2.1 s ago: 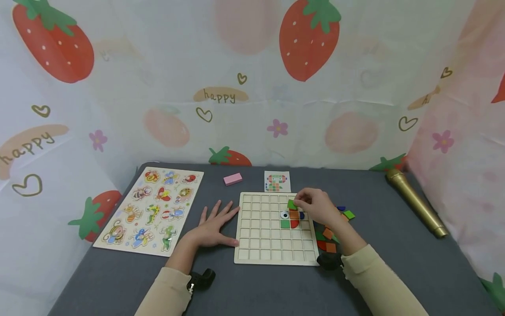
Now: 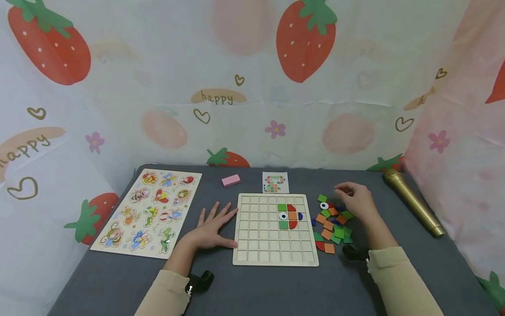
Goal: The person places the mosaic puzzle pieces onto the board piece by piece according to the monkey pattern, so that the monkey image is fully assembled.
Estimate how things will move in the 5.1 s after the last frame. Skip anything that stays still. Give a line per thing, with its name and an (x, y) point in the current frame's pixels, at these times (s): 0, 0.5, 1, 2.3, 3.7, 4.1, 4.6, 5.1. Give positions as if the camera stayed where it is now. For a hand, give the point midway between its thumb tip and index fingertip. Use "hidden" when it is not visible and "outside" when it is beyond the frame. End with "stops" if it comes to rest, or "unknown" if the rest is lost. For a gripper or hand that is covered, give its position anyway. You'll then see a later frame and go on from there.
light green square tile: (346, 214) (346, 214) (346, 219) (313, 201) (273, 206) stops
right hand: (326, 187) (337, 204) (338, 213) (307, 197) (269, 200) (268, 203) (283, 189) (306, 188)

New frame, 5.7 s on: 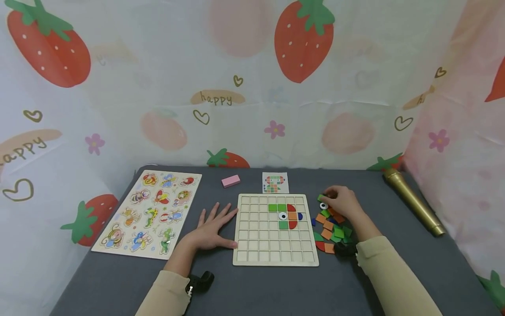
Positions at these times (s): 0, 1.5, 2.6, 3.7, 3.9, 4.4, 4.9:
light green square tile: (322, 198) (284, 197) (263, 206) stops
right hand: (314, 193) (282, 194) (261, 200) (261, 203) (262, 201) (276, 200) (294, 199)

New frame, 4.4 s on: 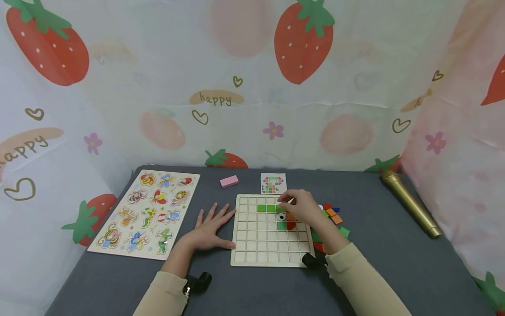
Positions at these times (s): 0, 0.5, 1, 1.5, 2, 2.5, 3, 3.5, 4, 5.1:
red quarter-circle tile: (327, 206) (327, 206) (327, 206) (327, 206) (325, 207) (325, 206) (318, 195) (307, 193) (286, 196) (255, 204)
right hand: (274, 201) (292, 200) (313, 194) (317, 201) (316, 204) (316, 203) (305, 196) (296, 193) (277, 197) (250, 199)

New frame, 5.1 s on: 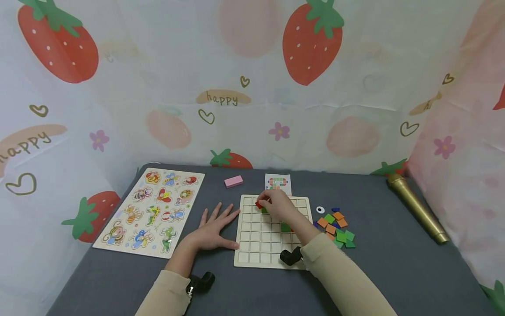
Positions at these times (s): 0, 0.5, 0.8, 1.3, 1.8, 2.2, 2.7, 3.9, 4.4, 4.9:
right hand: (255, 199) (251, 203) (250, 206) (252, 205) (262, 199) (283, 201) (303, 212) (315, 221) (317, 221) (311, 213)

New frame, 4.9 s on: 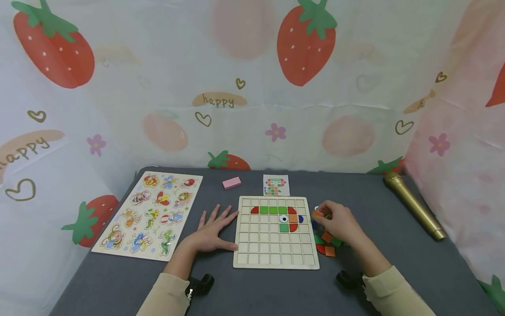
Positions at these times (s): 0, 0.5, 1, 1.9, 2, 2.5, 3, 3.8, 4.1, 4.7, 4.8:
orange square tile: (317, 214) (295, 210) (282, 208) (257, 213) (256, 214) (253, 218) stops
right hand: (309, 212) (289, 204) (276, 203) (255, 209) (254, 209) (250, 212) (252, 211) (279, 213) (292, 215) (308, 219) (308, 220)

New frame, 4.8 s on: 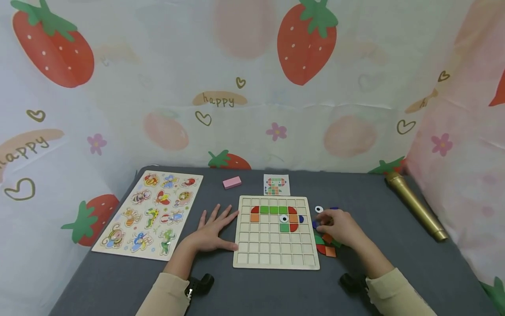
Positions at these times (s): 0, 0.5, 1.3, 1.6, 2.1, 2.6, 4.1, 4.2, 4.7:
dark blue semicircle tile: (315, 225) (314, 224) (310, 215) (304, 214) (287, 215) (273, 212) (246, 217) stops
right hand: (309, 220) (307, 220) (303, 214) (296, 211) (281, 211) (268, 209) (243, 211) stops

